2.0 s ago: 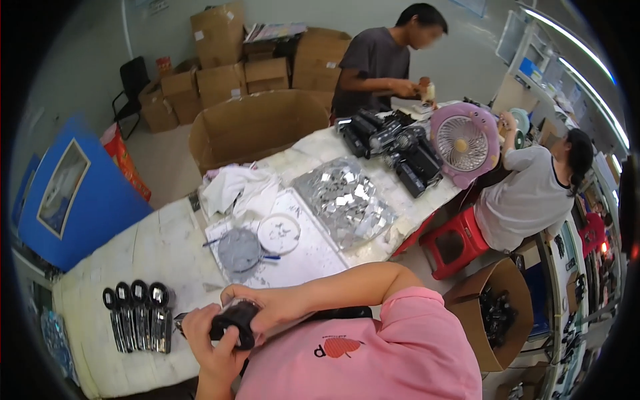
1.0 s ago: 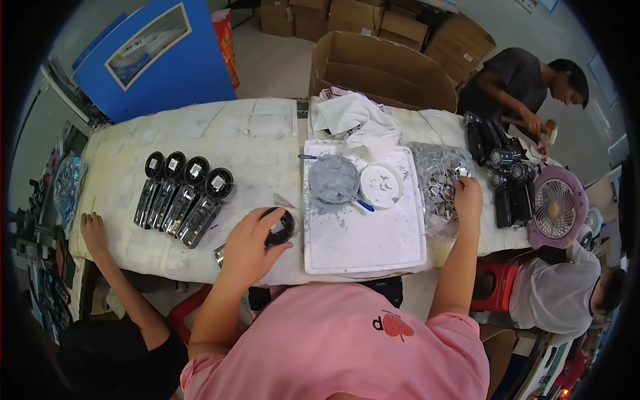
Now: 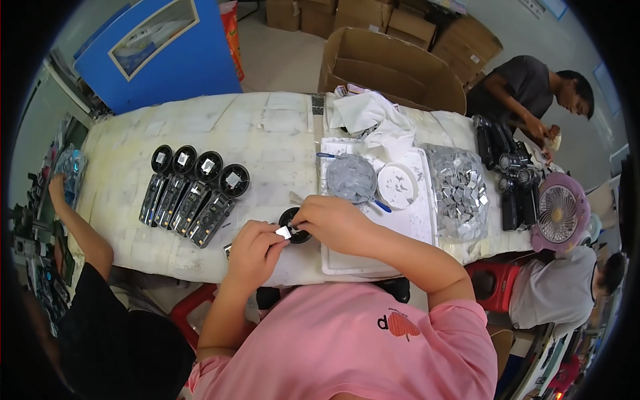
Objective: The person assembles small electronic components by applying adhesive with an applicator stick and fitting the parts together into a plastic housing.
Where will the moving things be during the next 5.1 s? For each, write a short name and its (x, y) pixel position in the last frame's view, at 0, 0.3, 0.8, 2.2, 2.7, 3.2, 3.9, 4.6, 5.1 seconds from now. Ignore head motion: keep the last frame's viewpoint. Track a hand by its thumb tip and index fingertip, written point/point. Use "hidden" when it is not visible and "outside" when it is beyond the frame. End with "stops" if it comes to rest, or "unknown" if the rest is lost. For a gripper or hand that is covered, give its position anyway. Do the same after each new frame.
blue-handled applicator stick: (379, 204) (379, 204) (381, 201) (353, 223) (382, 208) (380, 208) (375, 215) (371, 222) (324, 230)
small square metal plate: (283, 233) (282, 232) (288, 224) hidden hidden (303, 218) stops
left hand: (285, 243)/(279, 238) (282, 243)/(278, 238) (284, 234)/(282, 225) (297, 224)/(299, 213) (297, 227)/(302, 218) (294, 229)/(297, 218) (303, 223)/(304, 206) (283, 240)/(279, 214) (286, 241)/(280, 214)
right hand: (302, 232)/(299, 224) (312, 253)/(301, 231) (385, 208)/(387, 203) (361, 231)/(362, 226) (379, 212)/(382, 206) (380, 212)/(382, 208) unknown

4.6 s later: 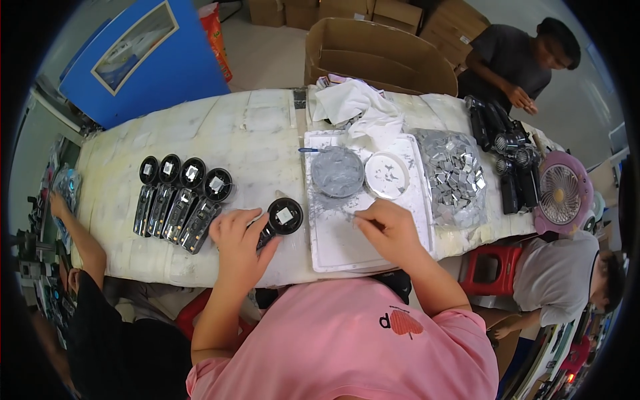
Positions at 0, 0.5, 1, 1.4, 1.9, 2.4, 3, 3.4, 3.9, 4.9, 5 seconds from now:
black plastic housing with round head: (268, 230) (269, 230) (268, 230) (243, 221) (221, 206) (168, 189) (173, 194) stops
black plastic housing with round head: hidden hidden hidden hidden hidden hidden (501, 136) (474, 115) (314, 264) (270, 235) (266, 235)
black plastic housing with round head: (206, 209) (206, 209) (206, 209) (206, 209) (197, 200) (148, 192) stops
black plastic housing with round head: (184, 199) (184, 199) (184, 199) (184, 199) (174, 193) (132, 191) (136, 195) stops
black plastic housing with round head: (163, 194) (163, 194) (163, 194) (163, 194) (155, 193) (125, 180) stops
black plastic housing with round head: (144, 193) (144, 193) (144, 193) (144, 193) (144, 193) (115, 192) stops
blue-handled applicator stick: (360, 217) (310, 229) (309, 227) (354, 207) (365, 198) (367, 202) stops
small square metal plate: (285, 216) (286, 217) (286, 217) (257, 201) (235, 186) (173, 168) stops
left hand: (274, 241)/(266, 215) (277, 241)/(267, 215) (277, 240)/(265, 217) (257, 229)/(228, 206) (235, 211)/(185, 194) (174, 192)/(139, 188) (184, 206)/(151, 194) (238, 216)/(207, 184) (320, 286)/(319, 237) (289, 247)/(274, 223) (287, 246)/(273, 222)
right hand: (359, 222)/(359, 218) (323, 240)/(312, 232) (323, 240)/(319, 234) (360, 215)/(357, 210) (370, 206)/(370, 197) (363, 217)/(363, 198) (492, 146)/(510, 129) (477, 143)/(483, 121) (347, 286)/(328, 299) (450, 167)/(453, 164) (444, 165)/(447, 162)

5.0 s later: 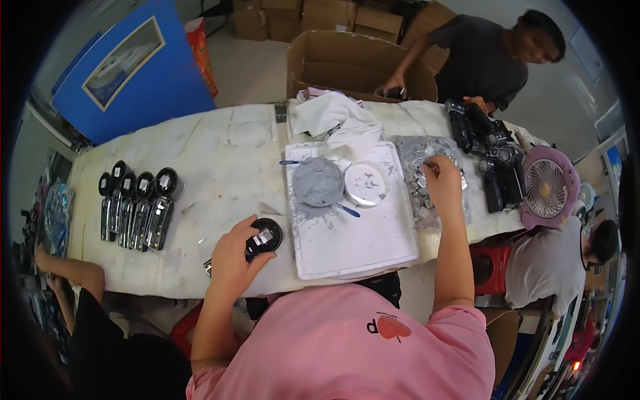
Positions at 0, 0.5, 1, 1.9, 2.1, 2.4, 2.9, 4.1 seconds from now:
black plastic housing with round head: (250, 246) (245, 249) (245, 247) (249, 241) (248, 238) (246, 241) (255, 235) (234, 221)
blue-handled applicator stick: (347, 210) (347, 210) (345, 217) (343, 229) (298, 239) (281, 245) (326, 232) (346, 204)
small square metal plate: hidden (254, 244) (253, 241) (259, 232) (258, 231) (259, 231) (267, 223) (242, 203)
left hand: (272, 256)/(256, 234) (254, 254)/(249, 238) (253, 251)/(247, 236) (254, 244)/(252, 232) (255, 244)/(248, 231) (256, 242)/(242, 234) (267, 232)/(266, 218) (241, 233)/(223, 213)
right hand: (423, 168)/(426, 165) (278, 240)/(273, 233) (318, 230)/(314, 210) (343, 235)/(340, 228) (308, 247)/(306, 239) (295, 256)/(290, 249) (332, 239)/(329, 232) (350, 217)/(347, 208)

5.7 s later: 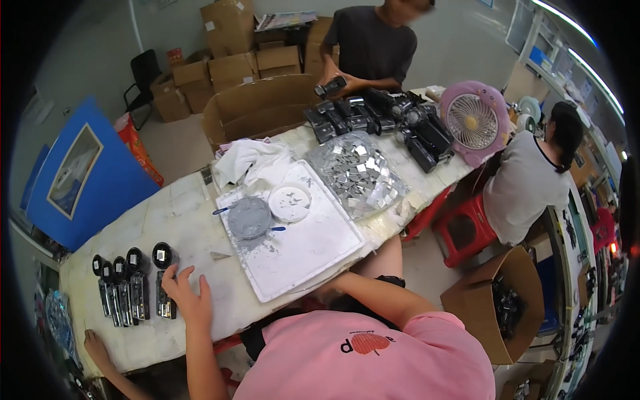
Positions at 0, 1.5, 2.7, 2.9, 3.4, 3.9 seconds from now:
left hand: (198, 280)/(188, 269) (213, 295)/(195, 277) (212, 291)/(195, 274) (217, 284)/(201, 267) stops

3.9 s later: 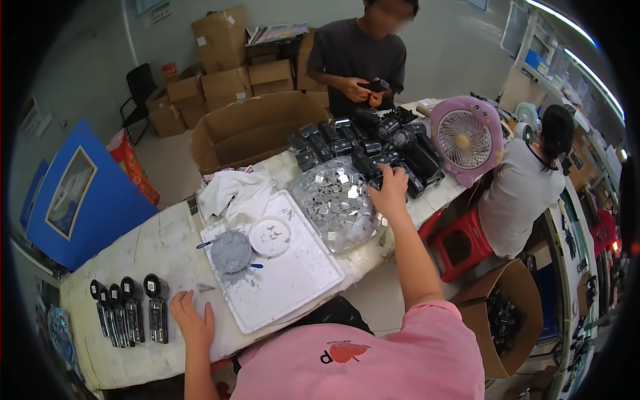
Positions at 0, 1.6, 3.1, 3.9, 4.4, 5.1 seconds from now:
black plastic housing with round head: (388, 181) (205, 308) (197, 311) (183, 309) (188, 304) (186, 310)
blue-handled applicator stick: (253, 266) (253, 266) (253, 266) (253, 266) (255, 255) (239, 290)
small square metal plate: hidden hidden (208, 311) (192, 309) (194, 307) (197, 305)
left hand: (206, 308)/(191, 293) (223, 318)/(207, 302) (216, 319)/(203, 319) (197, 316)/(188, 316) (192, 303)/(187, 299) (201, 315)/(188, 305)
right hand: (369, 189)/(381, 165) (320, 203)/(326, 195) (217, 303)/(214, 302) (257, 261)/(247, 248) (268, 261)/(266, 258) (243, 294)/(240, 290)

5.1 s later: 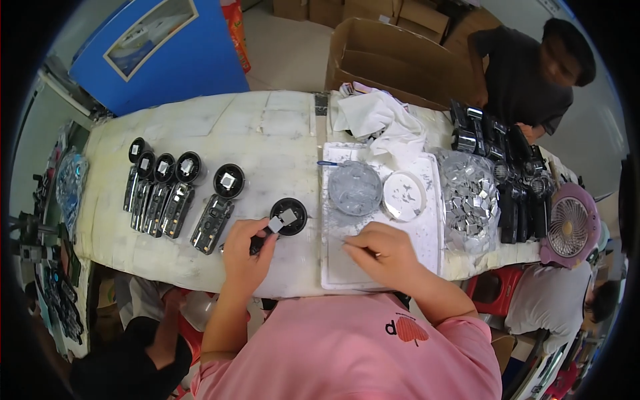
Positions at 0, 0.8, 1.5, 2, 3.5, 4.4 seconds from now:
black plastic housing with round head: (265, 233) (268, 228) (268, 228) (268, 230) (269, 228) (253, 214)
blue-handled applicator stick: (352, 243) (377, 214) (378, 220) (362, 227) (337, 219) (372, 211)
small square metal plate: (275, 225) hidden hidden (288, 214) hidden (271, 192)
left hand: (273, 237)/(265, 223) (288, 225)/(292, 214) (290, 226)/(291, 219) (287, 240)/(287, 215) (295, 238)/(291, 216) (268, 224)/(235, 202)
right hand: (350, 248)/(349, 241) (381, 223)/(381, 216) (385, 231)/(386, 225) (362, 234)/(362, 226) (343, 227)/(342, 219) (376, 223)/(376, 219)

